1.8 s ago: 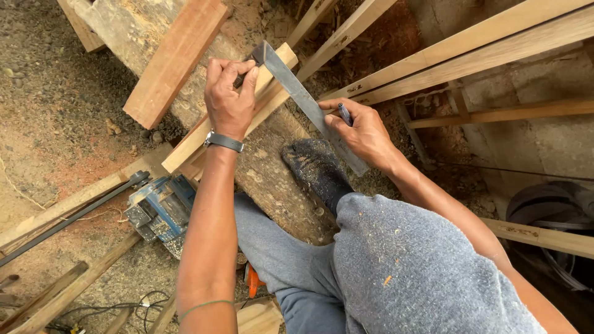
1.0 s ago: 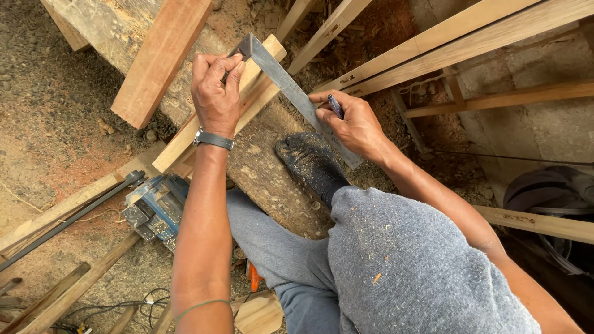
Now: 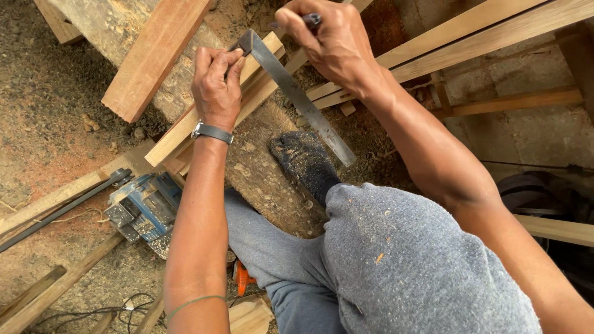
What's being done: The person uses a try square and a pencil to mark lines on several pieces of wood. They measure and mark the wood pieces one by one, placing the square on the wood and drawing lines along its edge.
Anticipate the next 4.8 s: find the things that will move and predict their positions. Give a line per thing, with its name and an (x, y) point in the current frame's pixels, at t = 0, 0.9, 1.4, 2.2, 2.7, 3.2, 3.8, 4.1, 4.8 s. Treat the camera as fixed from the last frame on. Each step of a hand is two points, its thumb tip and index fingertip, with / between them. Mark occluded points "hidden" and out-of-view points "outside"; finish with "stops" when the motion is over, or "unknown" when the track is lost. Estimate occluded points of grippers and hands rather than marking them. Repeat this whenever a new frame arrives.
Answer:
metal try square: (290, 87) (288, 86) (350, 44) (332, 68) (336, 75) (343, 73) (339, 65) (296, 76) (284, 79)
dark blue pen: (302, 21) (311, 89) (375, 73) (362, 90) (366, 93) (373, 92) (367, 86) (322, 86) (315, 89)
pale wooden board: (214, 99) (212, 99) (182, 72) (149, 57) stops
reddish wooden board: (242, 100) (242, 100) (242, 100) (215, 109) (220, 109) (226, 121) (222, 102) (222, 110) (225, 104)
left hand: (242, 57)/(237, 54) (240, 58)/(234, 55) (190, 71)/(168, 54) (254, 121)/(213, 79) (236, 142)/(206, 109) (169, 147)/(222, 129) (235, 128)/(208, 92) (256, 119)/(205, 75) (271, 89)/(241, 47)
right hand: (281, 17)/(284, 19) (294, 94)/(292, 85) (358, 67)/(351, 66) (346, 86)/(344, 78) (349, 91)/(346, 83) (355, 89)/(353, 81) (351, 82)/(348, 76) (310, 85)/(305, 80) (300, 88)/(298, 92)

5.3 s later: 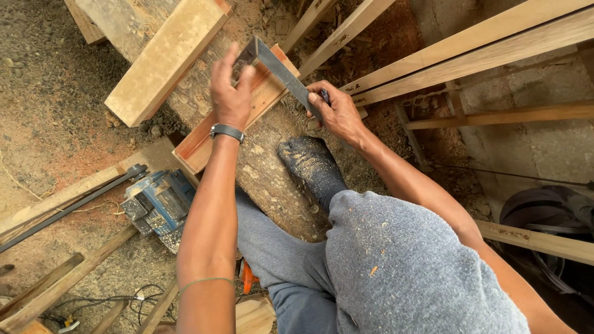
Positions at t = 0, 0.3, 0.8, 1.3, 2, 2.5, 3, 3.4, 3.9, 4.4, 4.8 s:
metal try square: (291, 83) (186, 55) (235, 58) (260, 46) (263, 47) (263, 46) (264, 47) (265, 49) stops
dark blue pen: (325, 97) (348, 88) (323, 105) (317, 94) (317, 96) (317, 95) (317, 94) (318, 95) (356, 59) (306, 41) (293, 43)
left hand: (248, 67)/(232, 45) (174, 72)/(165, 73) (297, 118)/(289, 123) (292, 106)/(277, 65) (292, 105)/(283, 73) stops
right hand: (311, 96)/(306, 95) (333, 55)/(322, 38) (295, 103)/(298, 98) (295, 90)/(298, 94) (295, 89)/(297, 93) (294, 90)/(296, 91) (294, 89)/(297, 92) (295, 89)/(298, 93) (338, 44)/(329, 53) (288, 39)/(286, 39) (279, 43)/(279, 43)

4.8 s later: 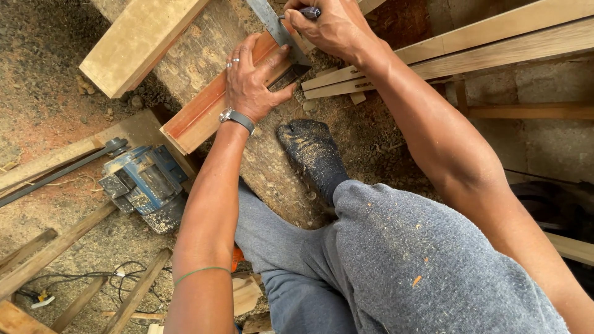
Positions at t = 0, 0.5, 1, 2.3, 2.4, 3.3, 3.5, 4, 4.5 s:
metal try square: (272, 23) (274, 24) (275, 25) (353, 35) (352, 30) (345, 21) (296, 17) (268, 3) (272, 5)
dark blue pen: (304, 14) (305, 13) (314, 28) (404, 113) (404, 108) (391, 98) (354, 87) (326, 69) (329, 68)
reddish wooden board: (232, 84) (232, 85) (231, 85) (224, 72) (225, 74) (237, 95) (230, 96) (239, 87) (240, 87)
left hand: (294, 84)/(287, 49) (296, 84)/(287, 51) (295, 85)/(287, 47) (238, 102)/(207, 61) (230, 94)/(207, 68) (247, 101)/(232, 85) (273, 90)/(253, 64) (292, 78)/(295, 50) (294, 77)/(296, 48)
right hand: (289, 13)/(288, 13) (292, 15)/(292, 10) (297, 29)/(299, 33) (383, 100)/(374, 104) (383, 97)/(374, 100) (368, 84)/(360, 83) (335, 78)/(327, 81) (304, 57)/(298, 64) (308, 54)/(300, 63)

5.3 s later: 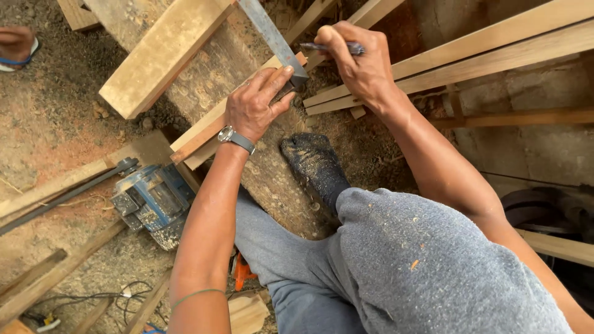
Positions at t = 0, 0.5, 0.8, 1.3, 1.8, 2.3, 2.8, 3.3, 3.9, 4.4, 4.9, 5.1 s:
metal try square: (269, 32) (274, 35) (270, 36) (365, 31) (351, 39) (341, 31) (327, 22) (332, 31) (351, 27) (285, 39) (263, 37) (267, 35)
dark blue pen: (334, 47) (349, 65) (319, 88) (409, 115) (399, 121) (389, 121) (375, 102) (376, 104) (388, 103) (340, 93) (327, 87) (327, 88)
reddish wooden board: (239, 108) (239, 108) (239, 108) (234, 95) (231, 87) (172, 83) (233, 109) (232, 112) (238, 104) (240, 110) (249, 104) (252, 103)
left hand: (292, 90)/(292, 68) (294, 90)/(291, 66) (290, 91)/(291, 70) (268, 107)/(242, 72) (259, 99)/(232, 57) (162, 90)/(168, 79) (213, 120)/(218, 121) (262, 128)/(242, 118) (241, 109)/(239, 90) (270, 113)/(263, 91) (302, 108)/(288, 64) (299, 105)/(294, 69)
right hand: (323, 35)/(316, 48) (324, 54)/(339, 84) (296, 81)/(297, 87) (390, 104)/(382, 103) (381, 109)/(374, 109) (369, 110)/(366, 111) (354, 94)/(348, 93) (356, 97)/(348, 96) (367, 94)/(358, 90) (321, 90)/(314, 90) (307, 83)/(302, 87) (309, 85)/(305, 87)

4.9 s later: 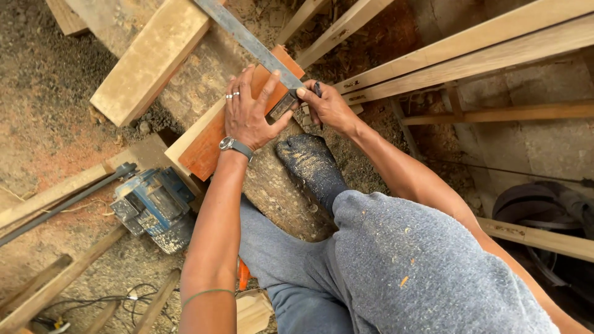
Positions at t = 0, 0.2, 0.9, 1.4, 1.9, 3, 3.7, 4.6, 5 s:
metal try square: (251, 45) (255, 43) (256, 45) (257, 46) (303, 37) (298, 87) (297, 68) stops
dark blue pen: (318, 93) (319, 94) (318, 95) (318, 95) (345, 88) (332, 81) (341, 95) (343, 127) (348, 112)
reddish wooden board: (240, 113) (243, 112) (242, 111) (242, 111) (238, 113) (239, 103) (243, 104) (249, 103) (250, 103)
left hand: (295, 114)/(278, 71) (292, 111)/(284, 75) (292, 112)/(285, 77) (292, 111)/(285, 77) (282, 121)/(268, 81) (258, 91)/(271, 71) (283, 82)/(271, 82) (280, 80)/(266, 85) (281, 81)/(266, 87)
right hand: (298, 90)/(294, 94) (300, 92)/(296, 94) (297, 90)/(293, 92) (298, 88)/(294, 92) (325, 87)/(326, 79) (308, 71)/(317, 89) (319, 86)/(314, 98) (327, 121)/(326, 136) (343, 111)/(337, 118)

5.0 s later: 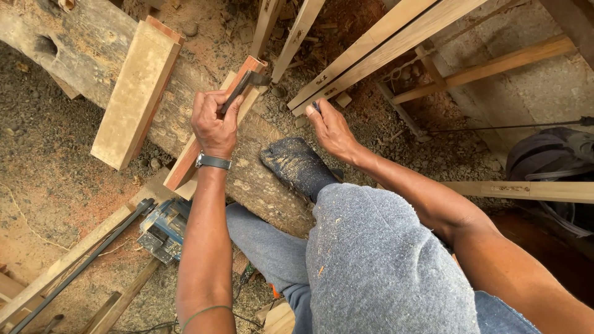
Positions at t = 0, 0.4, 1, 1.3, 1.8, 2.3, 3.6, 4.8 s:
metal try square: (254, 78) (252, 78) (252, 79) (253, 78) (262, 85) (285, 87) (309, 100) (234, 59)
dark blue pen: (316, 109) (305, 87) (288, 85) (285, 64) (290, 101) (308, 112) (342, 120) (304, 109)
reddish wooden board: (214, 123) (214, 125) (213, 124) (213, 123) (212, 127) (210, 123) (220, 128) (220, 143)
left hand: (240, 96)/(228, 105) (240, 95)/(227, 103) (239, 96)/(228, 103) (238, 95)/(226, 102) (243, 97)/(239, 99) (237, 122)/(193, 96) (238, 134)/(208, 111) (225, 141)/(222, 134)
right hand: (310, 109)/(307, 116) (307, 88)/(301, 78) (293, 89)/(287, 75) (303, 77)/(297, 55) (270, 108)/(271, 105) (289, 93)/(287, 98) (328, 105)/(325, 112) (288, 118)/(290, 106)

